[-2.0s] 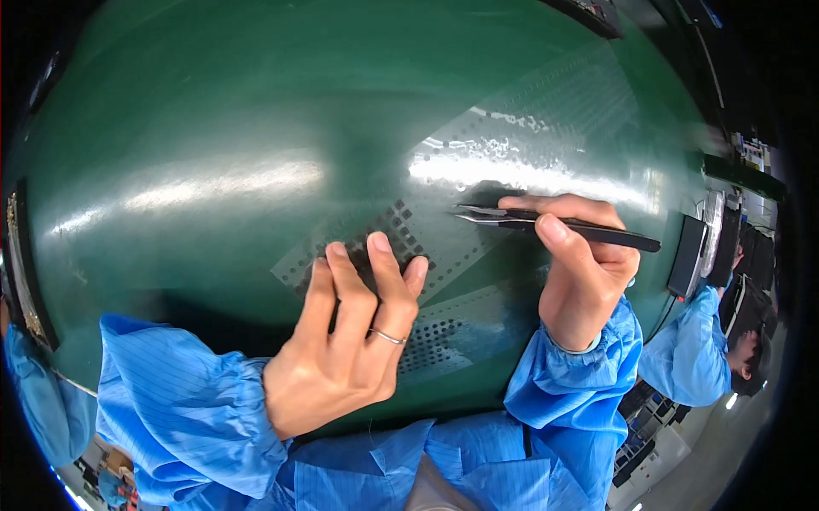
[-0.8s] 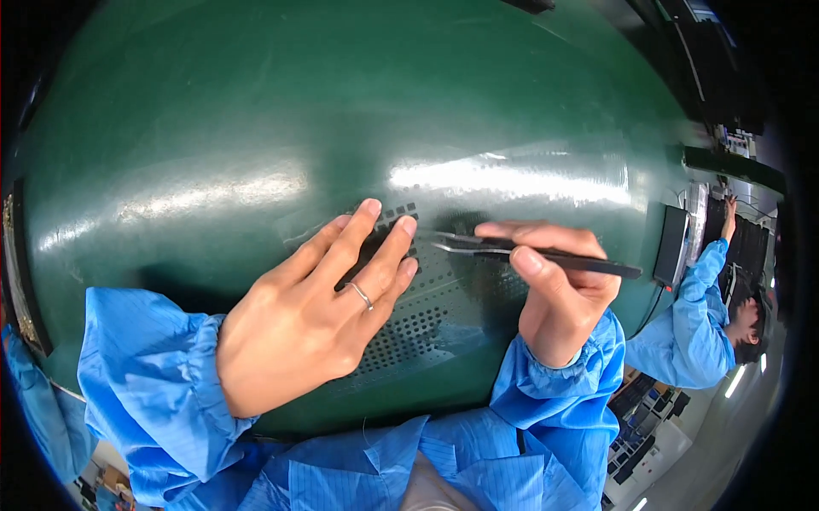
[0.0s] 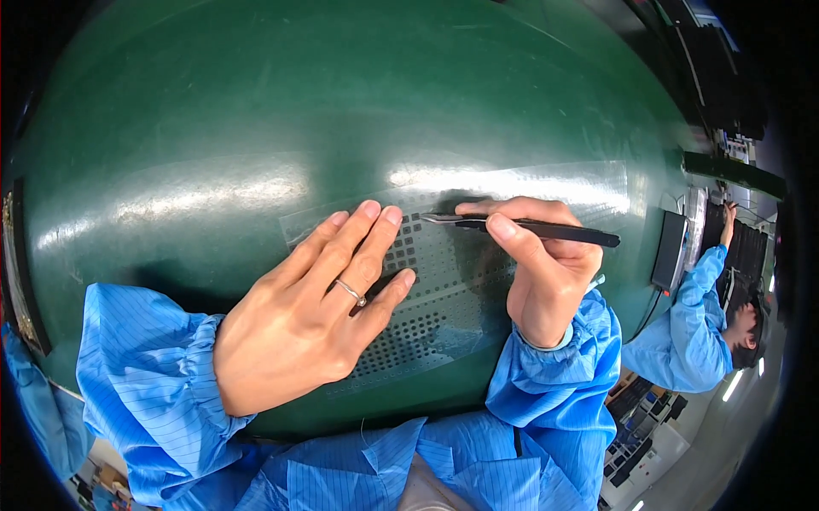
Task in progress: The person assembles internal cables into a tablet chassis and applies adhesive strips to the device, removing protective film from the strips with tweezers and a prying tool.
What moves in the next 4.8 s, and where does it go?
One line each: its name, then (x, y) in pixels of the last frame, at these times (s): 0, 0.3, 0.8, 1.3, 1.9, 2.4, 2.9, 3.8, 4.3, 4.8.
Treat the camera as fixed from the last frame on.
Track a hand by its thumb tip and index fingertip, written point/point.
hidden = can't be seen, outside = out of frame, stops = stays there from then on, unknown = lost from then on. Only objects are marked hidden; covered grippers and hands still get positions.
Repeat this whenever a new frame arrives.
black tweezers: (525, 227) (527, 222) (610, 168) outside (669, 121) (711, 334) (695, 396) (693, 392) (688, 386) (690, 397)
clear film with large black adhesive squares: (463, 227) (517, 277) (600, 366) stops
open tablet chassis on black tray: (531, 10) (531, 10) (531, 10) outside (536, 5) (657, 240) (685, 295) (686, 302) (676, 287) (686, 308)
right hand: (497, 227)/(495, 214) (501, 220)/(498, 209) (628, 167)/(617, 149) outside (681, 123)/(669, 106) (717, 344)/(719, 331) (683, 392)/(701, 388) (680, 387)/(698, 382) (678, 388)/(691, 372) (675, 395)/(698, 389)

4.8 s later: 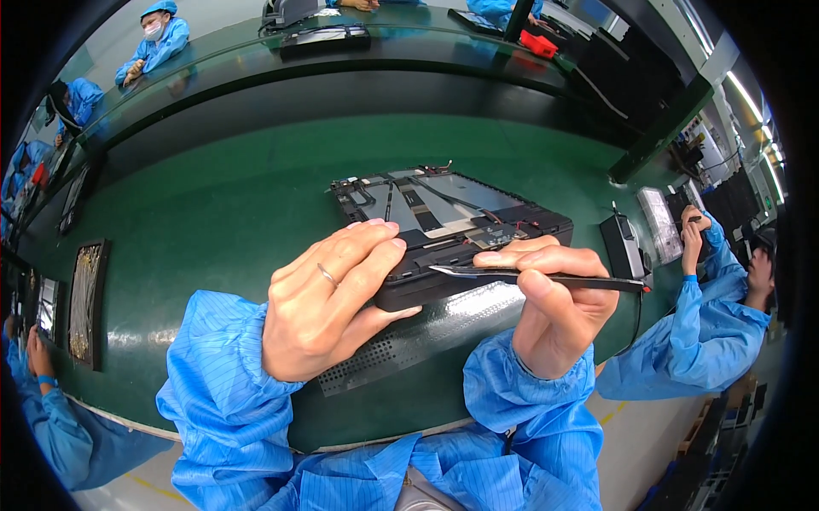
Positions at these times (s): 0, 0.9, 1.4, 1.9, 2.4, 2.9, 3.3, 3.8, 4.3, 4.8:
black tweezers: (540, 277) (536, 281) (533, 269) (586, 195) (545, 165) (613, 184) (452, 328) (445, 324) stops
open tablet chassis on black tray: (445, 222) (443, 220) (439, 222) (455, 211) (457, 223) (445, 241) (439, 249) (432, 250) stops
right hand: (522, 286)/(528, 262) (515, 290)/(521, 266) (492, 252)/(519, 233) (564, 175)/(577, 163) (554, 174)/(549, 159) (637, 197)/(625, 184) (431, 337)/(427, 329) (431, 330)/(427, 325) stops

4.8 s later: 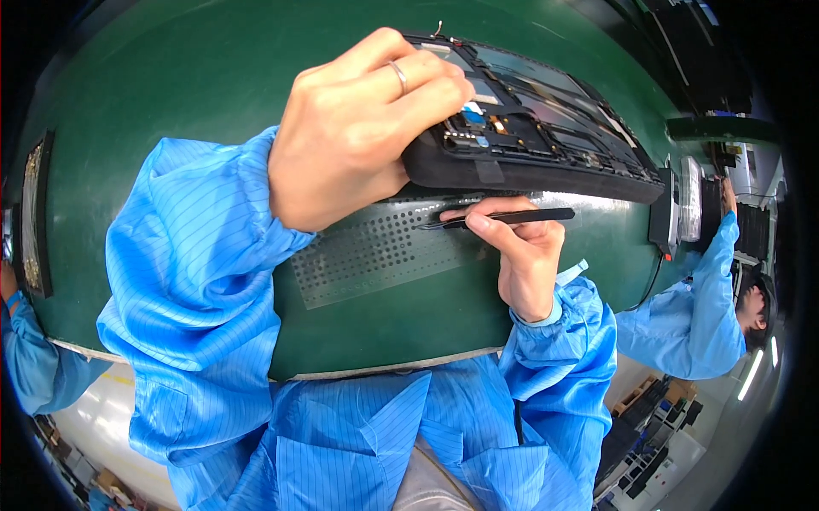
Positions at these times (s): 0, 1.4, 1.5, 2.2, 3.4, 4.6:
black tweezers: (499, 218) (666, 184) (664, 185) (660, 190) (646, 281) (598, 227)
open tablet chassis on black tray: (527, 120) hidden hidden hidden (712, 106) outside
left hand: (426, 137)/(459, 83) (461, 123)/(485, 76) (459, 124)/(484, 75) (438, 126)/(480, 75) (373, 94)/(417, 29) outside
right hand: (477, 220)/(474, 210) (660, 180)/(663, 167) (659, 181)/(662, 168) (653, 187)/(652, 176) (609, 244)/(660, 248) (563, 205)/(590, 191)

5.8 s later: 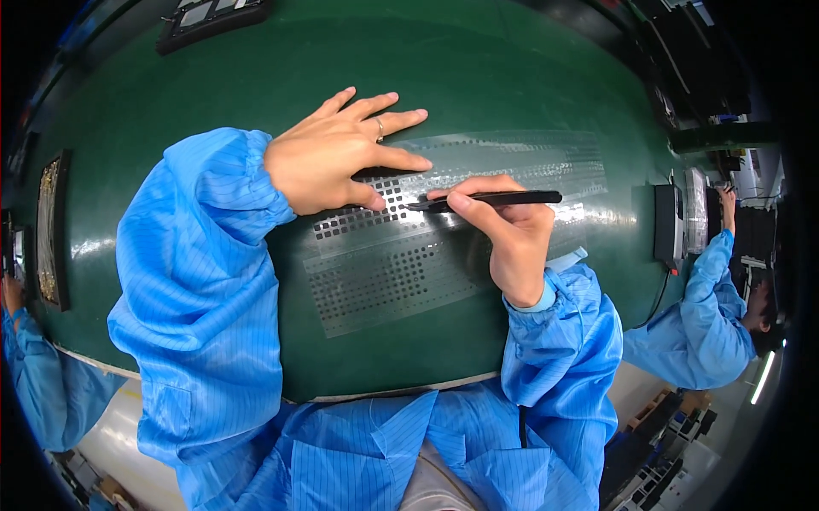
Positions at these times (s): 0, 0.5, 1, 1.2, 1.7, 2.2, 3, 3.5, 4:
black tweezers: (486, 199) (486, 196) (485, 181) (486, 179) (475, 164) (464, 147) (447, 138) (448, 137) (455, 143)
left hand: (368, 203)/(421, 166) (367, 203)/(423, 164) (359, 207)/(415, 155) (361, 207)/(413, 144) (354, 187)/(389, 114) unknown
right hand: (457, 200)/(452, 193) (462, 195)/(455, 188) (468, 179)/(461, 176) (467, 176)/(458, 174) (452, 161)/(447, 162) (439, 145)/(439, 149) (422, 139)/(424, 145) (418, 139)/(424, 144) (428, 147)/(431, 152)

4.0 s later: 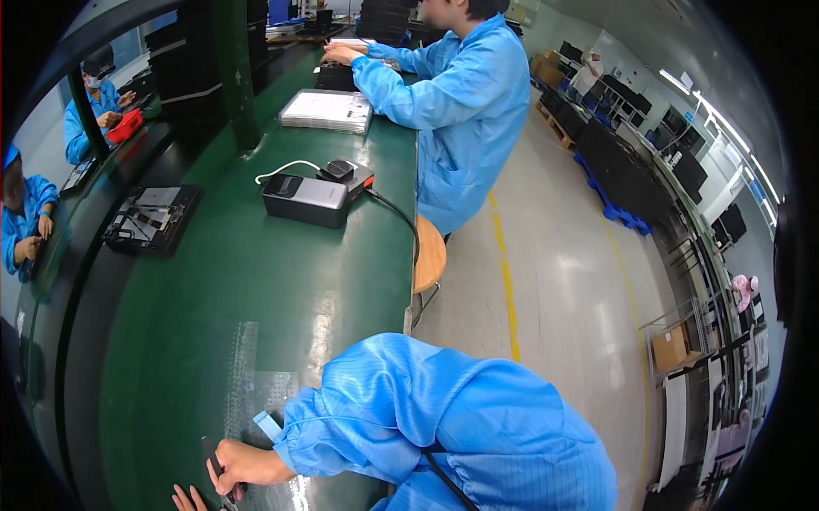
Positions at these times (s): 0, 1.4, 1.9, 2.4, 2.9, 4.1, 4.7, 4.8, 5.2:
black tweezers: (218, 470) (230, 458) (233, 456) (239, 464) (193, 388) (147, 319) (234, 432) (237, 477) (214, 505)
open tablet chassis on black tray: (152, 220) (152, 220) (152, 220) (152, 220) (152, 220) (118, 390) (179, 505) (179, 507) (184, 475)
left hand: (223, 510)/(191, 488) (232, 498)/(193, 480) (225, 490)/(187, 475) unknown
right hand: (220, 493)/(224, 490) (229, 475)/(233, 474) (234, 469)/(231, 467) (238, 470)/(237, 471) (185, 392)/(185, 392) (142, 315)/(141, 318) (238, 427)/(221, 421) (242, 474)/(220, 470) (221, 509)/(207, 508)

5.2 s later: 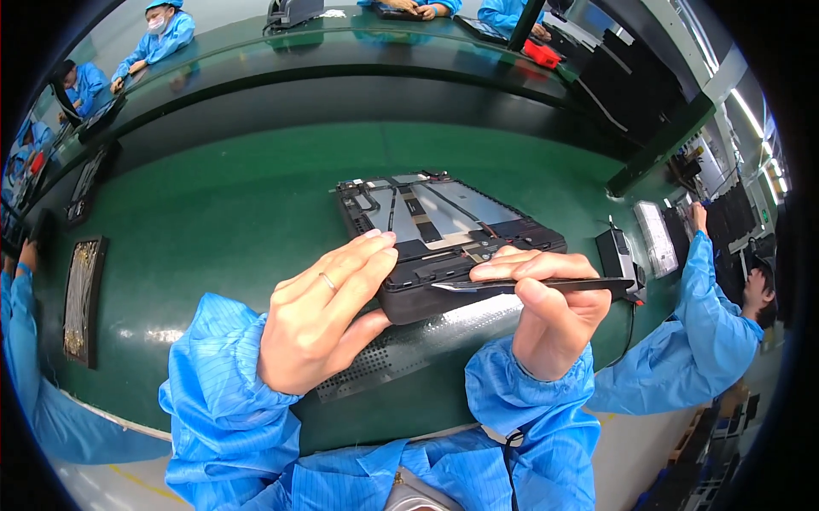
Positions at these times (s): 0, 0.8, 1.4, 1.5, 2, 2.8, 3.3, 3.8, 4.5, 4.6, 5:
black tweezers: (535, 285) (533, 282) (533, 285) (533, 285) (539, 278) (598, 217) (528, 187) (445, 341) (445, 331) (444, 327) (501, 307)
open tablet chassis on black tray: (443, 235) (441, 232) (444, 231) (444, 230) (447, 228) (459, 225) (437, 234) (410, 260) (408, 261) (409, 260) (417, 257)
right hand: (523, 292)/(513, 276) (520, 289)/(517, 267) (517, 287)/(506, 272) (515, 289)/(503, 274) (509, 287)/(514, 261) (582, 192)/(590, 181) (546, 188)/(538, 179) (428, 348)/(424, 337) (433, 336)/(428, 328) (442, 329)/(436, 328) (496, 307)/(491, 300)

